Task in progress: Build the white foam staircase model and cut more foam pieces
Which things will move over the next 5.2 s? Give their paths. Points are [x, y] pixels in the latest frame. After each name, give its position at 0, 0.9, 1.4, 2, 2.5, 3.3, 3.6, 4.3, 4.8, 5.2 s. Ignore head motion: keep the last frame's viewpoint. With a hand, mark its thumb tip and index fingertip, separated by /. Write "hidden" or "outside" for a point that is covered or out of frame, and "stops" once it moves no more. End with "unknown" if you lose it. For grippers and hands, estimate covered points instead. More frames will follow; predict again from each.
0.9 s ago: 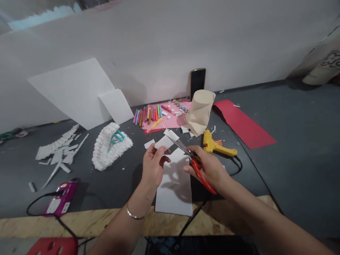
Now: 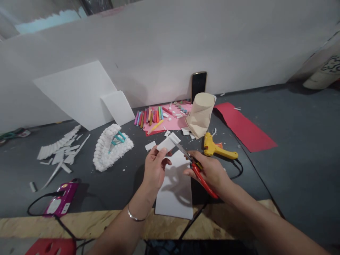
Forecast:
red and yellow handled scissors: [194, 164] [199, 157] [201, 154] [209, 148] [210, 144] [203, 150] [208, 149] [204, 151] stops
small white foam template rectangle: [166, 145] [152, 147] [150, 143] [167, 146] [184, 148] [188, 159] [184, 155] stops
small white foam piece: [169, 142] [159, 151] [160, 149] hidden hidden hidden hidden hidden hidden hidden
small white foam piece: [186, 131] [186, 131] [186, 131] [192, 129] [188, 147] [190, 162] [186, 156] stops
left hand: [167, 149]/[164, 149] [153, 148]/[149, 149] [146, 144]/[146, 143] [186, 131]/[185, 131] [178, 155]/[180, 154] [180, 164]/[183, 163] [179, 160]/[176, 156] [181, 164]/[179, 154] [180, 164]/[177, 153] [178, 161]/[177, 152]
right hand: [183, 167]/[187, 158] [188, 159]/[191, 153] [192, 156]/[193, 149] [199, 148]/[200, 141] [204, 141]/[201, 144] [193, 151]/[195, 150] [194, 154]/[195, 142] [189, 158]/[192, 147] [193, 156]/[193, 147] [192, 156]/[194, 147]

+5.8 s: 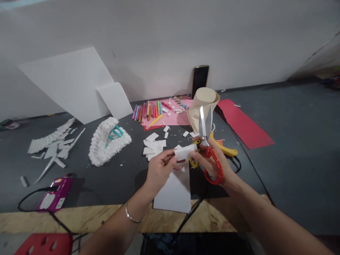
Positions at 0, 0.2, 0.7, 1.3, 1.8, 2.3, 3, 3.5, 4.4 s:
red and yellow handled scissors: [206, 147] [206, 147] [206, 148] [193, 157] [193, 157] [208, 146] [206, 153] [207, 151] [194, 158]
small white foam template rectangle: [184, 152] [184, 152] [184, 153] [164, 142] [165, 142] [177, 148] [183, 155] [179, 152] [166, 142]
small white foam piece: [186, 152] [185, 152] [185, 153] [167, 139] [167, 140] [180, 148] [185, 155] [182, 151] [168, 140]
left hand: [180, 156]/[178, 151] [180, 156]/[178, 152] [182, 157]/[177, 155] [163, 145]/[158, 144] [164, 145]/[159, 143] [173, 152]/[169, 149] [180, 156]/[176, 158] [177, 153]/[172, 154] [164, 145]/[158, 143]
right hand: [191, 152]/[194, 143] [191, 152]/[194, 142] [189, 152]/[194, 143] [182, 163]/[187, 149] [182, 163]/[187, 150] [191, 151]/[197, 139] [189, 163]/[194, 144] [192, 158]/[197, 141] [182, 165]/[186, 151]

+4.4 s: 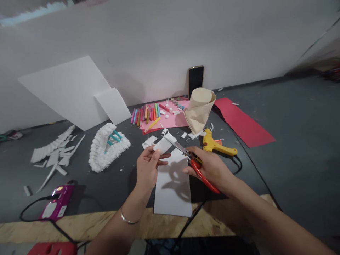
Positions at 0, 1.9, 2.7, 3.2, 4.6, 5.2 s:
red and yellow handled scissors: [192, 160] hidden [240, 129] [217, 141] [208, 145] [208, 144]
small white foam template rectangle: [163, 145] [142, 143] [165, 149] [183, 153] [184, 149] [184, 149]
small white foam piece: [165, 143] [154, 145] hidden hidden hidden hidden
small white foam piece: hidden hidden [197, 135] [190, 149] [186, 149] [185, 149]
left hand: [161, 149]/[156, 147] [138, 142]/[140, 141] [196, 138]/[190, 143] [184, 149]/[182, 153] [181, 153]/[181, 144] [179, 154]/[180, 143]

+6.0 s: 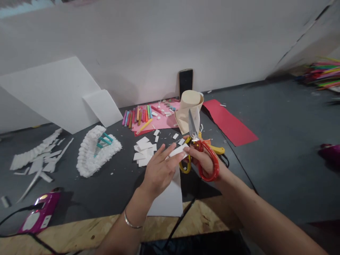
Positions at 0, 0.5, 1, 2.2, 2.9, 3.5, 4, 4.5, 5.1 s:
red and yellow handled scissors: [198, 147] [201, 145] [192, 152] [184, 159] [187, 150] [199, 141] [204, 144] stops
small white foam template rectangle: [177, 151] [177, 152] [158, 145] [155, 143] [141, 147] hidden hidden hidden hidden
small white foam piece: [179, 151] [180, 151] [161, 142] [156, 142] [144, 149] hidden hidden hidden hidden
bunch of small white foam scraps: hidden hidden hidden hidden [155, 137] [154, 136] [167, 141] [168, 141] [179, 139]
left hand: [171, 164]/[185, 154] [171, 155]/[172, 148] [155, 148]/[154, 148] [152, 146]/[151, 150] [135, 146]/[137, 145] [151, 139]/[151, 137] [162, 141]/[163, 136] [150, 148]/[154, 145] [182, 143]/[181, 134]
right hand: [184, 147]/[185, 140] [185, 149]/[190, 138] [181, 157]/[182, 144] [173, 164]/[176, 155] [178, 154]/[178, 150] [189, 142]/[190, 141] [194, 147]/[195, 145] [194, 149]/[194, 146] [196, 148]/[196, 143]

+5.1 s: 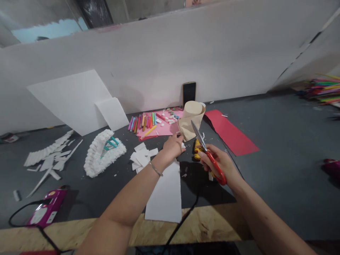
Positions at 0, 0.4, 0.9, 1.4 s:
bunch of small white foam scraps: [182, 145] [176, 145] [116, 167] hidden
left hand: [184, 150]/[183, 140] [177, 147]/[180, 144] [123, 168]/[124, 165] unknown
right hand: [196, 155]/[198, 150] [197, 155]/[197, 150] [196, 157]/[200, 155] [195, 156]/[201, 157]

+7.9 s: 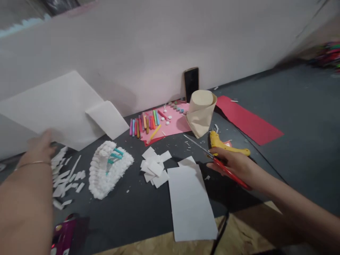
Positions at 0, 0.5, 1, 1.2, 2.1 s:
red and yellow handled scissors: [215, 159] [197, 151] [203, 150] [203, 150] [216, 164]
large white foam sheet: hidden hidden outside outside [69, 80]
right hand: [209, 164]/[208, 157] [196, 154]/[198, 148] [206, 154]/[201, 143] [207, 153]/[201, 142] [195, 162]/[197, 159]

